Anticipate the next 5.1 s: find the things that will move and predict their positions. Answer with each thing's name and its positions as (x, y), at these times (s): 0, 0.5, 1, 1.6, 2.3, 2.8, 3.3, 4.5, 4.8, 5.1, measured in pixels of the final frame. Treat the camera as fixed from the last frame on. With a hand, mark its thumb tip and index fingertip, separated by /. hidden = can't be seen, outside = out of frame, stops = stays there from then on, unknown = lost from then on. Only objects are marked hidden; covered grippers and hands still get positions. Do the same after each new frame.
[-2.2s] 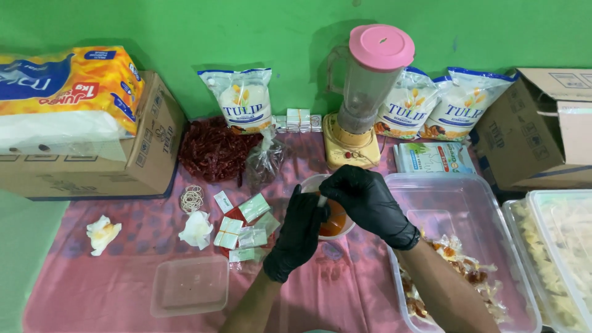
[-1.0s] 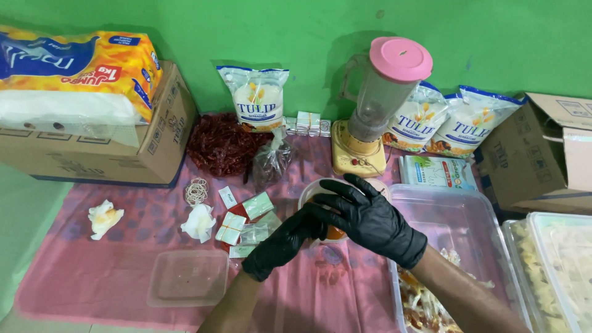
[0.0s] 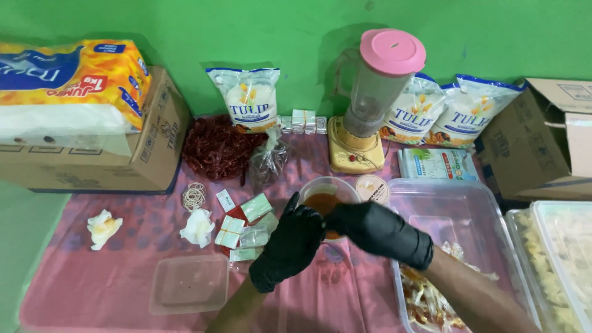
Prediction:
small plastic bag of sauce: (324, 230) (328, 225) (330, 225) (322, 212) (313, 212) (312, 212) (314, 225) (314, 231) stops
left hand: (322, 225)/(320, 205) (326, 231)/(323, 223) (327, 237)/(326, 233) (320, 219)/(322, 218) (312, 206)/(310, 211) (308, 210)/(307, 212) (312, 230)/(310, 225) (311, 229)/(309, 225) (310, 226)/(309, 222) (316, 229)/(311, 226)
right hand: (329, 228)/(324, 224) (336, 224)/(328, 225) (340, 210)/(330, 208) (334, 200)/(330, 199) (313, 222)/(306, 226) (310, 230)/(304, 227) (319, 228)/(315, 227) (319, 233)/(317, 229) (319, 234)/(318, 225) (322, 228)/(319, 219)

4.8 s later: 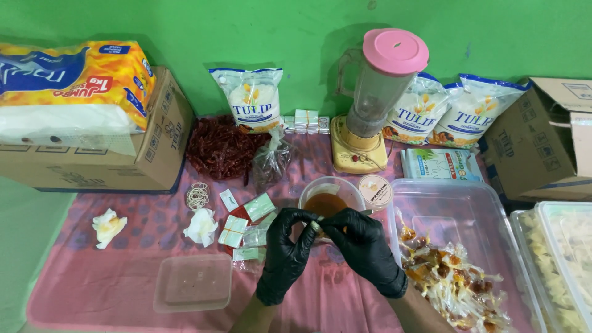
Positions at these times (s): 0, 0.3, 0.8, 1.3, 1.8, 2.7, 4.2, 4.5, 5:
small plastic bag of sauce: (317, 227) (321, 228) (325, 228) (328, 230) (332, 232) hidden (337, 221) (332, 217) (339, 222)
left hand: (316, 222)/(314, 218) (321, 225)/(317, 222) (326, 229)/(319, 222) (325, 224)/(322, 218) (330, 223)/(326, 218) (342, 236)/(340, 230) (334, 232)/(334, 219) (332, 230)/(329, 217) (335, 233)/(334, 222)
right hand: (325, 230)/(324, 221) (327, 224)/(324, 215) (331, 220)/(329, 217) (329, 222)/(324, 215) (338, 214)/(333, 214) (342, 211)/(337, 211) (346, 222)/(340, 195) (340, 228)/(339, 221) (348, 221)/(343, 208)

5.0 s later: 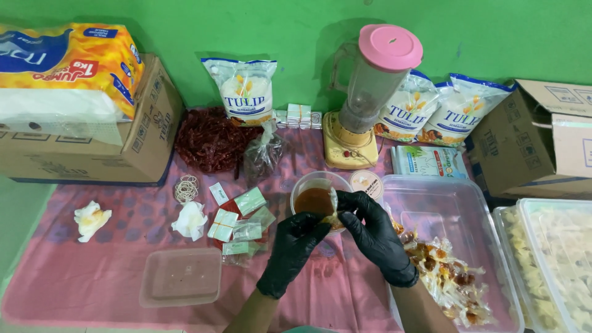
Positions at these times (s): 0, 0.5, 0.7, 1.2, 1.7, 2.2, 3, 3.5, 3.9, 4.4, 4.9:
small plastic bag of sauce: (332, 216) (426, 232) hidden hidden hidden hidden hidden hidden hidden hidden hidden
empty clear plastic bag: hidden hidden hidden hidden (235, 221) (311, 225) (313, 207) (327, 221) (324, 222) (319, 228) (319, 219)
left hand: (328, 227)/(326, 216) (267, 224)/(265, 211) (230, 222)/(226, 212) (264, 234)/(255, 212) (246, 212)/(244, 212) (309, 224)/(309, 217) (308, 214)/(304, 216) (321, 229)/(316, 239) (319, 236)/(320, 227) (317, 244)/(320, 238) (319, 238)/(318, 233)
right hand: (341, 215)/(337, 202) (438, 237)/(434, 228) (469, 255)/(466, 248) (475, 269)/(477, 251) (357, 265)/(354, 248) (320, 219)/(314, 215) (336, 229)/(330, 222) (329, 226)/(326, 202) (326, 222)/(321, 207) (326, 219)/(321, 207) (328, 209)/(322, 209)

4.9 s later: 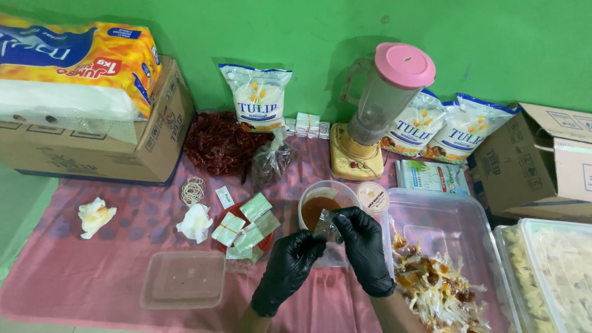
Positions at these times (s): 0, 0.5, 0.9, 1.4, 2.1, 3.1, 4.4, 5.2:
empty clear plastic bag: (327, 227) (330, 224) (335, 225) (337, 230) (332, 232) (338, 218) (337, 235) (334, 231)
left hand: (326, 245)/(325, 240) (324, 224)/(324, 219) (328, 223)/(327, 219) (341, 227)/(333, 217) (335, 225)/(329, 223) (330, 225)/(327, 215) (339, 241)/(333, 233) (330, 234)/(327, 225)
right hand: (336, 217)/(330, 218) (339, 221)/(333, 207) (344, 225)/(335, 219) (344, 228)/(341, 222) (345, 225)/(343, 217) (350, 226)/(350, 220) (347, 230)/(339, 225) (344, 233)/(336, 219)

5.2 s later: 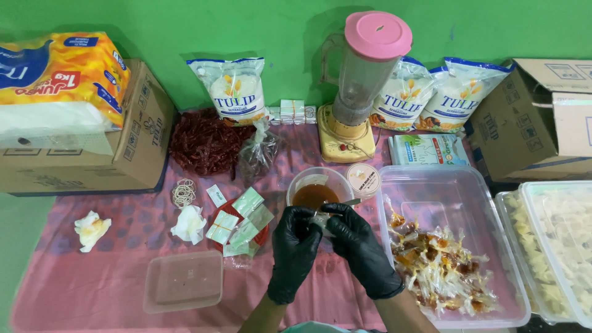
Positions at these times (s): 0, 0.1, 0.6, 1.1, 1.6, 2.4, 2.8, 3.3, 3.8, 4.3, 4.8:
left hand: (318, 224)/(314, 215) (318, 224)/(315, 216) (325, 223)/(316, 215) (322, 227)/(317, 227) (317, 222)/(312, 221) (326, 228)/(319, 228) (318, 231)/(309, 216) (319, 233)/(303, 201) (332, 234)/(330, 221) stops
right hand: (330, 222)/(323, 207) (324, 229)/(324, 207) (329, 227)/(332, 215) (335, 223)/(336, 216) (329, 242)/(326, 227) (332, 242)/(329, 223) (334, 229)/(329, 229) (332, 224)/(333, 213) (330, 246)/(314, 232) (327, 252)/(318, 241) (329, 244)/(315, 227)

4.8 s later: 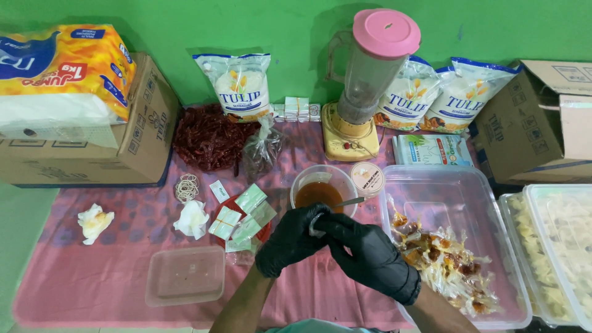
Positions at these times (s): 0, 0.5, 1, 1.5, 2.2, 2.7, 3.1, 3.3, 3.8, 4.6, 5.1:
empty clear plastic bag: (317, 225) (316, 225) (293, 223) (302, 223) (294, 218) (299, 218) (294, 218) (297, 219) (290, 216) (282, 209) (293, 206)
metal spoon: (348, 203) (348, 203) (345, 202) (320, 203) (325, 196) (329, 201) (325, 199) (328, 186) (334, 203) (344, 196) (354, 194)
left hand: (335, 232)/(335, 218) (332, 226)/(331, 212) (314, 223)/(306, 206) (319, 217)/(314, 207) (313, 213)/(307, 202) (319, 215)/(311, 203) (316, 210)/(306, 203) (318, 212)/(309, 205) (313, 211)/(304, 205) (304, 201)/(294, 200) (315, 197)/(304, 196)
right hand: (332, 241)/(318, 223) (338, 240)/(323, 222) (356, 204)/(361, 192) (320, 203)/(320, 197) (329, 195)/(331, 189) (335, 192)/(337, 190) (333, 191)/(333, 189) (337, 180)/(336, 177) (345, 194)/(339, 197) (380, 191)/(372, 189) (392, 188)/(387, 184)

